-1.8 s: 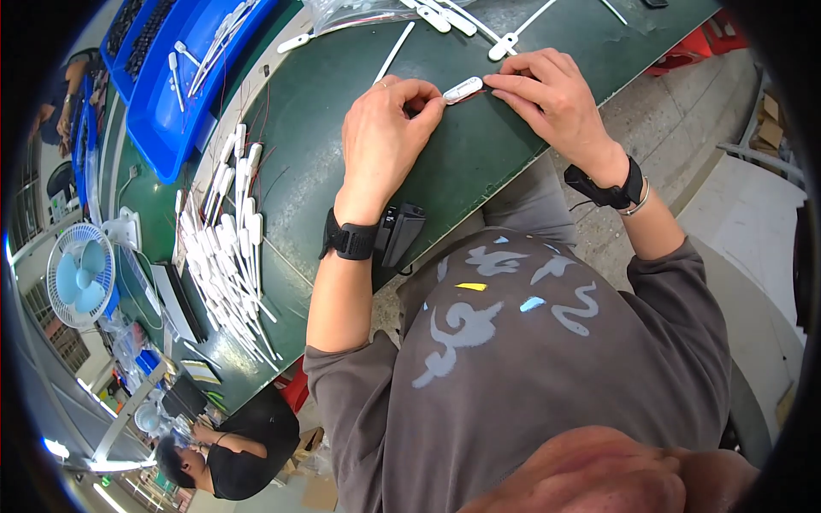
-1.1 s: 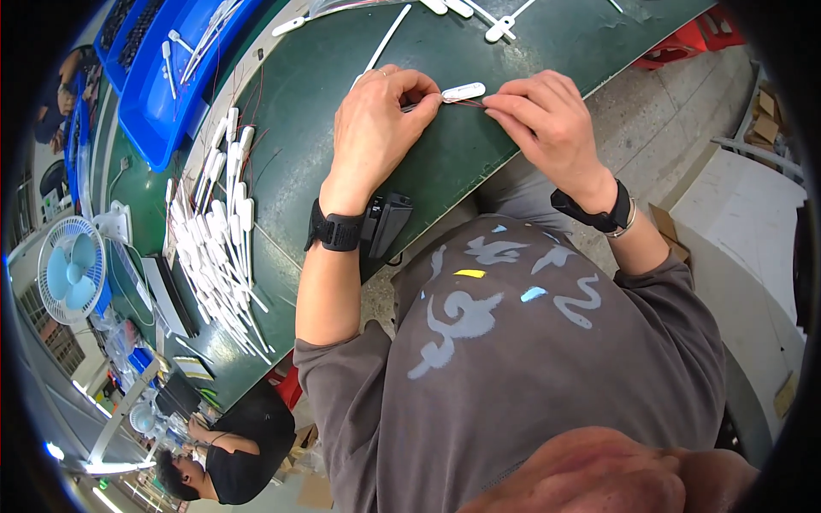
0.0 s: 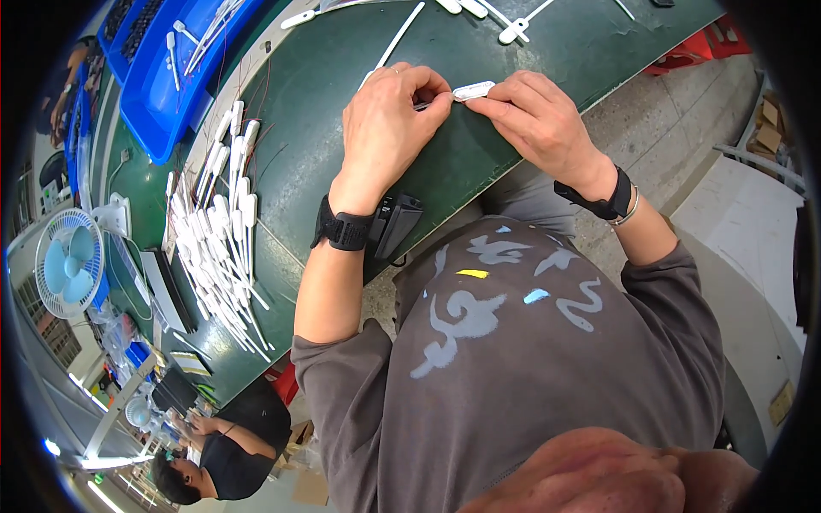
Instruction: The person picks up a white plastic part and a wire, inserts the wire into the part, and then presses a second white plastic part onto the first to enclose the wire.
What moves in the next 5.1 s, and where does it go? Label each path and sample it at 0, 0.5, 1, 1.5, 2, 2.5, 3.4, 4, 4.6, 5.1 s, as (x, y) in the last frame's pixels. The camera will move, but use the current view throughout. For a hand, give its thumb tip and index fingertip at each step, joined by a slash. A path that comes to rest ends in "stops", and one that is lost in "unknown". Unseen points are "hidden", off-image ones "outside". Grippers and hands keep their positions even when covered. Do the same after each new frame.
right hand: (497, 112)/(479, 99) (502, 106)/(473, 98) (498, 94)/(474, 97) (508, 94)/(484, 84) (514, 98)/(488, 86) (507, 94)/(497, 83) (501, 97)/(501, 86) (500, 89)/(505, 82) stops

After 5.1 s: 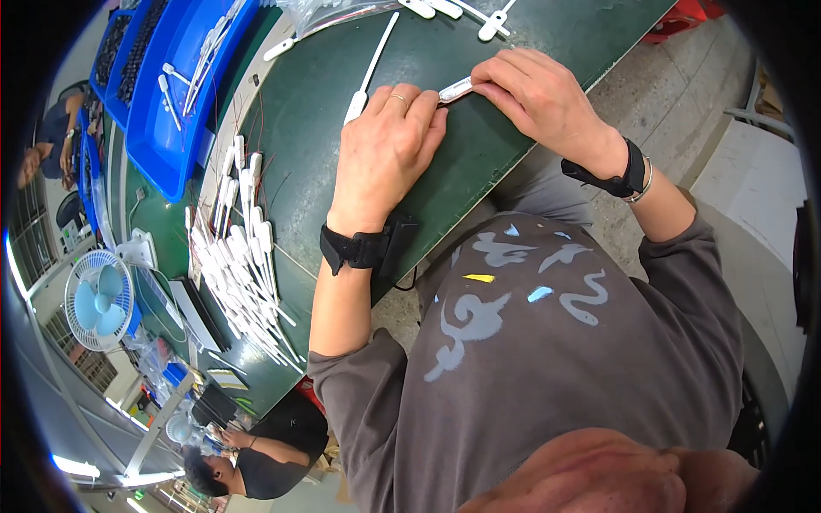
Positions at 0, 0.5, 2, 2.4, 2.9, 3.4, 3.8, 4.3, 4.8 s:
white plastic stem part with thin wires: (455, 90) (456, 89) (453, 95) (453, 111) (451, 116) (458, 120) (459, 119) (459, 116) (456, 112)
left hand: (438, 112)/(432, 103) (435, 110)/(431, 104) (460, 102)/(450, 77) (455, 117)/(466, 113) (457, 119)/(471, 124) (462, 123)/(474, 125) (465, 124)/(477, 125) (461, 119)/(474, 127) (461, 117)/(475, 123)
right hand: (484, 86)/(487, 78) (485, 88)/(488, 79) (487, 90)/(482, 80) (489, 104)/(474, 95) (494, 106)/(480, 102) (491, 110)/(483, 107) (496, 110)/(483, 107) (485, 100)/(473, 99) (486, 100)/(474, 98)

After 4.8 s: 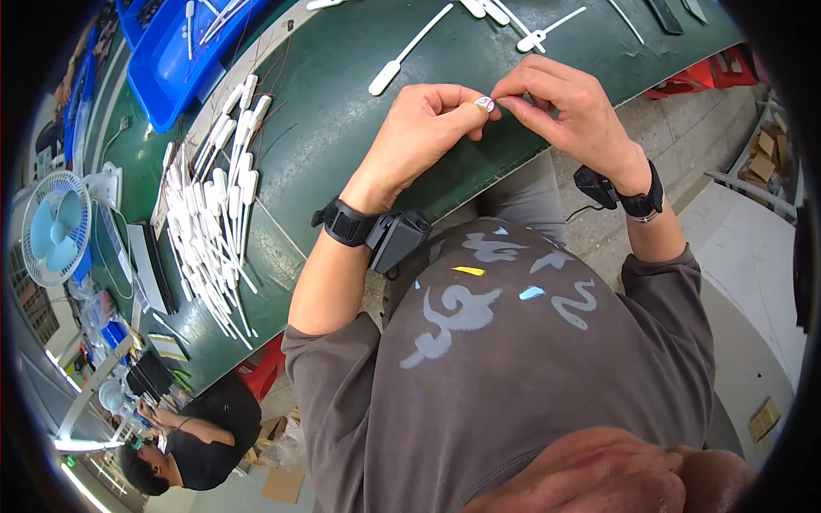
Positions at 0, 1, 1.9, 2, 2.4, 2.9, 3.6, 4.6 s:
white plastic stem part with thin wires: (484, 104) (486, 106) (477, 115) (480, 108) (524, 69) (527, 66) (521, 66) (528, 63)
left hand: (488, 109)/(496, 120) (488, 107)/(494, 119) (471, 95)/(494, 102) (465, 88)/(488, 94) (436, 88)/(442, 88) (425, 77)/(424, 76) (414, 65)/(414, 64) (420, 85)/(421, 81)
right hand: (514, 100)/(505, 95) (515, 105)/(508, 98) (500, 99)/(502, 101) (505, 92)/(507, 94) (551, 61)/(552, 67) (551, 60)/(554, 69) (548, 65)/(524, 57) (554, 58)/(533, 51)

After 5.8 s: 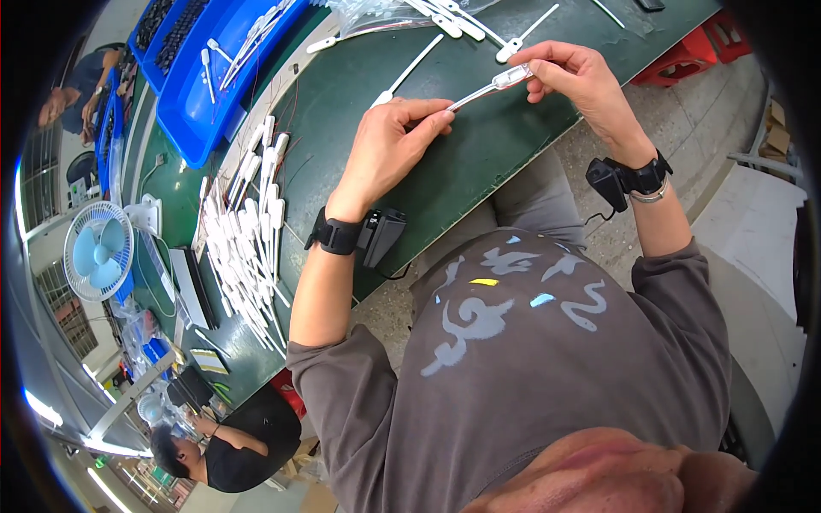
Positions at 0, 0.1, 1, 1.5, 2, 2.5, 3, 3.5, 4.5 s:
white plastic stem part with thin wires: (508, 78) (504, 78) (480, 84) (465, 77) (470, 81) (465, 82) (467, 85) (468, 81) (458, 100)
left hand: (445, 123)/(450, 104) (454, 119)/(457, 99) (464, 102)/(470, 95) (451, 96)/(462, 97) (456, 103)/(473, 103) (455, 102)/(470, 103) (457, 104)/(474, 107) (466, 101)/(478, 104) (472, 105)/(460, 110)
right hand: (534, 65)/(513, 62) (530, 65)/(509, 62) (501, 70)/(482, 71) unknown

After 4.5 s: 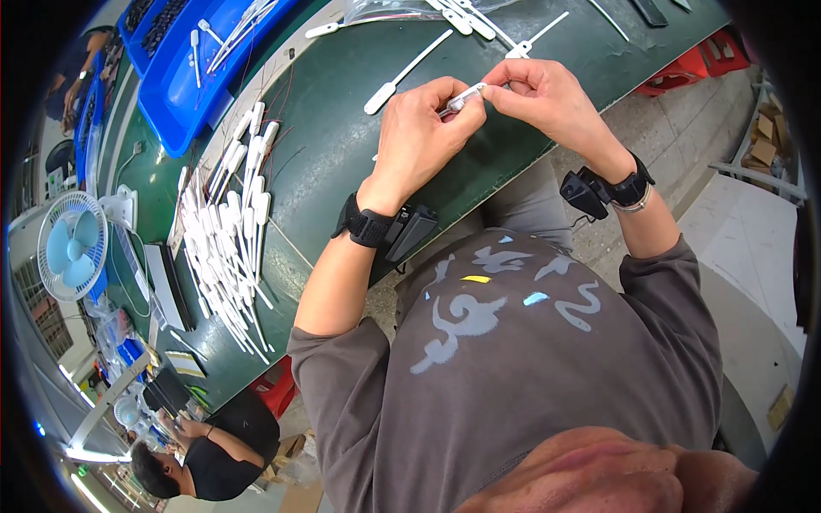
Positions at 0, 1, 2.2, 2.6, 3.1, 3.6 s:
left hand: (478, 104)/(463, 108) (486, 109)/(465, 136) (480, 103)/(468, 134) (472, 97)/(462, 129) (477, 101)/(460, 129) (480, 108)/(458, 120)

